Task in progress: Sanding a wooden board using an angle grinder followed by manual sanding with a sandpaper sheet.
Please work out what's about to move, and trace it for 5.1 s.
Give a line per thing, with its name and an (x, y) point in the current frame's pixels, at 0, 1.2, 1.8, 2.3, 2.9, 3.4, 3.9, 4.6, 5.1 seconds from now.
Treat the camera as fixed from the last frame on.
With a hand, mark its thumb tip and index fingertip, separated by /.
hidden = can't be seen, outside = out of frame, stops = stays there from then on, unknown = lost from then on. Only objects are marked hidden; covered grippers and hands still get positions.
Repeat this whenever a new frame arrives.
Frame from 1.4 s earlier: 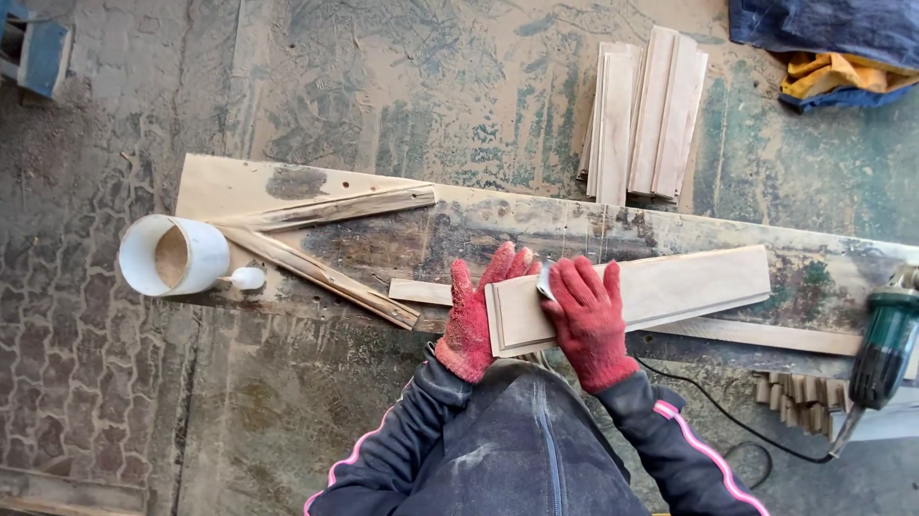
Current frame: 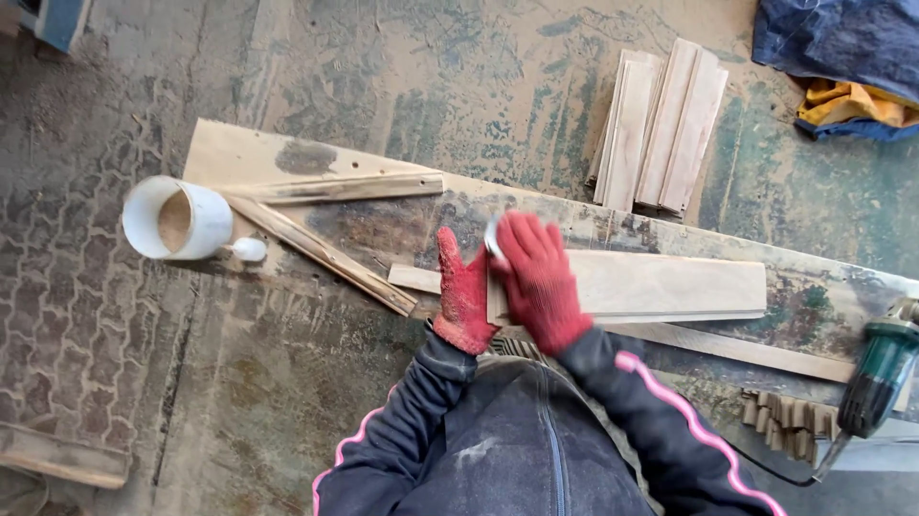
tapered wooden board with grooved edges: (626, 287) (609, 275) (606, 261) (634, 229) (625, 218) (595, 223) (588, 248) (578, 223) (559, 229)
small folded sandpaper sheet: (497, 239) (672, 260) (638, 237) (657, 227) (682, 214) (679, 230) (677, 244) (619, 256) (614, 270)
left hand: (439, 240)/(504, 221) (496, 278)/(486, 259) (504, 237)/(487, 217) (553, 181)/(528, 158) (556, 166)/(533, 142) (505, 180)/(486, 149) (485, 202)/(476, 183) (531, 193)/(477, 187) (509, 216)/(445, 222)
right hand: (488, 260)/(495, 223) (654, 267)/(680, 253) (624, 249)/(650, 232) (641, 250)/(669, 236) (655, 234)/(681, 212) (679, 249)/(681, 254) (671, 253)/(683, 233) (587, 306)/(623, 251) (592, 327)/(612, 265)

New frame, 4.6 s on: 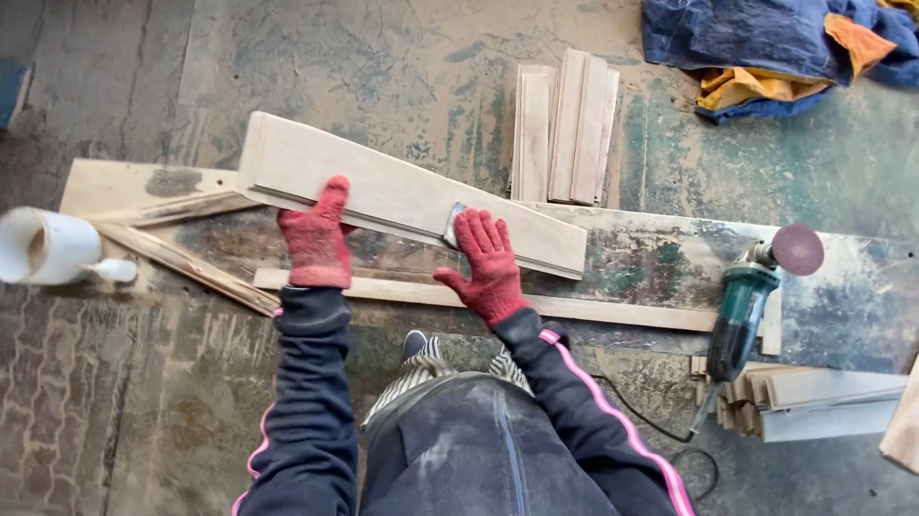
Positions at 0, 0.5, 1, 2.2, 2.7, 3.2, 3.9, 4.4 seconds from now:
tapered wooden board with grooved edges: (412, 199) (403, 210) (403, 222) (388, 233) (400, 235) (402, 234) (401, 241) (407, 234)
small folded sandpaper sheet: (457, 225) (452, 238) (557, 245) hidden (477, 241) (498, 224) (555, 231) (584, 248)
left hand: (345, 171)/(309, 177) (331, 196)/(287, 213) (338, 205)/(293, 228) (337, 258)/(279, 249) (332, 236)/(291, 247) (323, 224)/(288, 252) (315, 226)/(285, 255) (312, 230)/(300, 254)
right hand: (434, 277)/(460, 220) (442, 296)/(448, 233) (528, 277)/(552, 240) (546, 253)/(555, 246) (449, 295)/(468, 240) (474, 264)/(494, 224) (540, 248)/(554, 225) (560, 260)/(588, 244)

